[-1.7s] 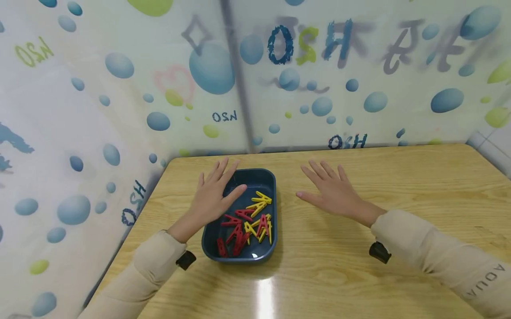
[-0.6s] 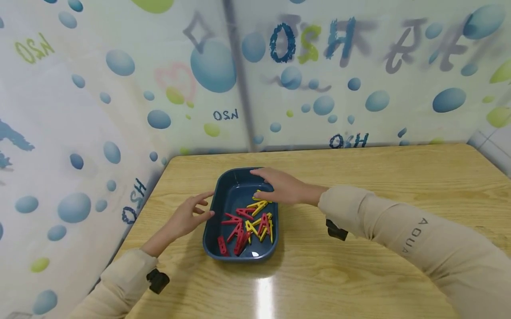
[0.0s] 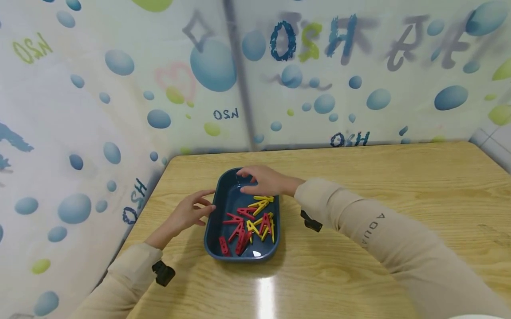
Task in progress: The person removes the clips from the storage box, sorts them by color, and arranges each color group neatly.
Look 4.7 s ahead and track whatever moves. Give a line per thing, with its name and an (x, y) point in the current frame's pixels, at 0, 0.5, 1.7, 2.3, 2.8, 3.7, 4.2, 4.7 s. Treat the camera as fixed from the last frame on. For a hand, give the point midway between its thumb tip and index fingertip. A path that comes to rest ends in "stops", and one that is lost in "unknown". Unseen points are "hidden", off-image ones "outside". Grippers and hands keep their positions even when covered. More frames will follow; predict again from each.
red plastic clip: (247, 213) (247, 213) (242, 211) (241, 211) (240, 212) (242, 206) (255, 192) (288, 179)
right hand: (235, 183) (231, 191) (236, 213) (235, 214) (233, 213) (233, 202) (247, 189) (278, 173)

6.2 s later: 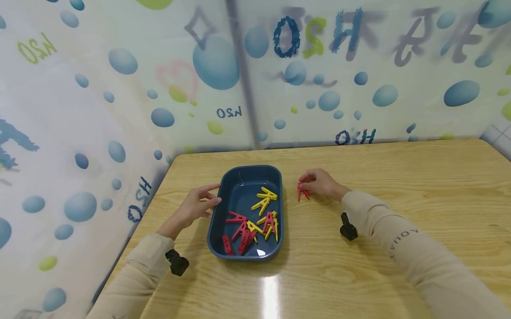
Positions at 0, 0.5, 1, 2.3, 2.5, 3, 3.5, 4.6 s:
right hand: (296, 185) (297, 185) (296, 178) (230, 184) (228, 192) (228, 211) (226, 217) (228, 221)

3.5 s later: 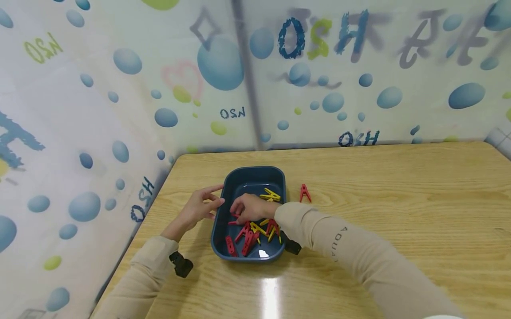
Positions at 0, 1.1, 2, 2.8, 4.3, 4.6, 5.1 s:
red plastic clip: (237, 220) (238, 221) (239, 213) (247, 204) (323, 185) (324, 188) (321, 190)
right hand: (230, 218) (231, 221) (233, 215) (243, 205) (316, 182) stops

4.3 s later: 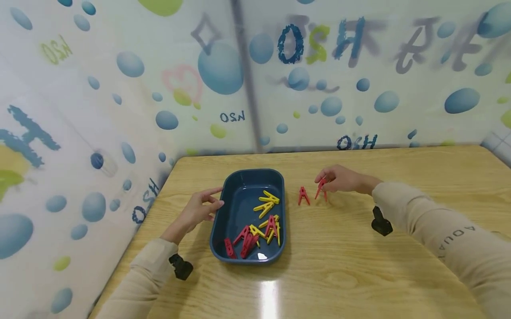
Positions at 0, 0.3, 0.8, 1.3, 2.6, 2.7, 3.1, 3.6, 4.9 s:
right hand: (315, 185) (316, 188) (314, 187) (313, 190) (302, 177) (295, 177) (263, 190) (236, 213) (239, 232)

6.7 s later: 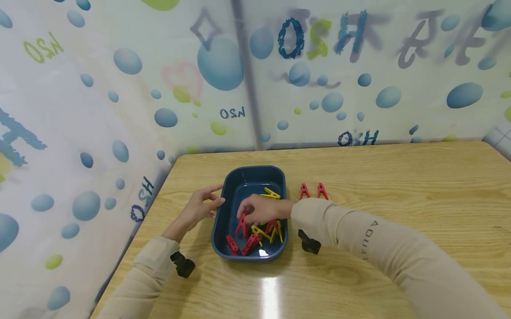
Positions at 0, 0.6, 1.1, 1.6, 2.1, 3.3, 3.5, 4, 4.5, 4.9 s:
red plastic clip: (242, 224) (252, 211) (271, 189) (301, 181) (326, 178) (338, 190) stops
right hand: (238, 222) (245, 206) (263, 183) (292, 174) (319, 170) (333, 183) (333, 182) (332, 182) (333, 182) (332, 175)

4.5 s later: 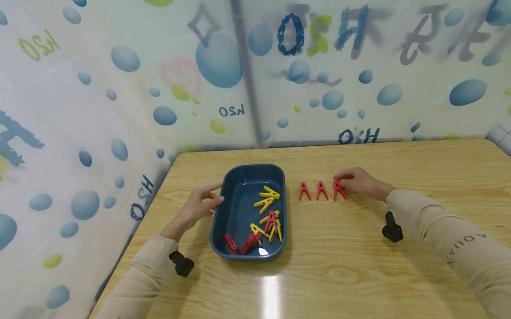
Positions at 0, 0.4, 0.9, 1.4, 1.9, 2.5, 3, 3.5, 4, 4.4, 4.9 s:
red plastic clip: (271, 220) (271, 220) (271, 220) (271, 220) (271, 220) (271, 220) (271, 220) (270, 224) (261, 223) stops
right hand: (333, 180) (333, 173) (309, 173) (272, 182) (250, 199) (250, 214) (255, 221) (259, 224) (251, 215) stops

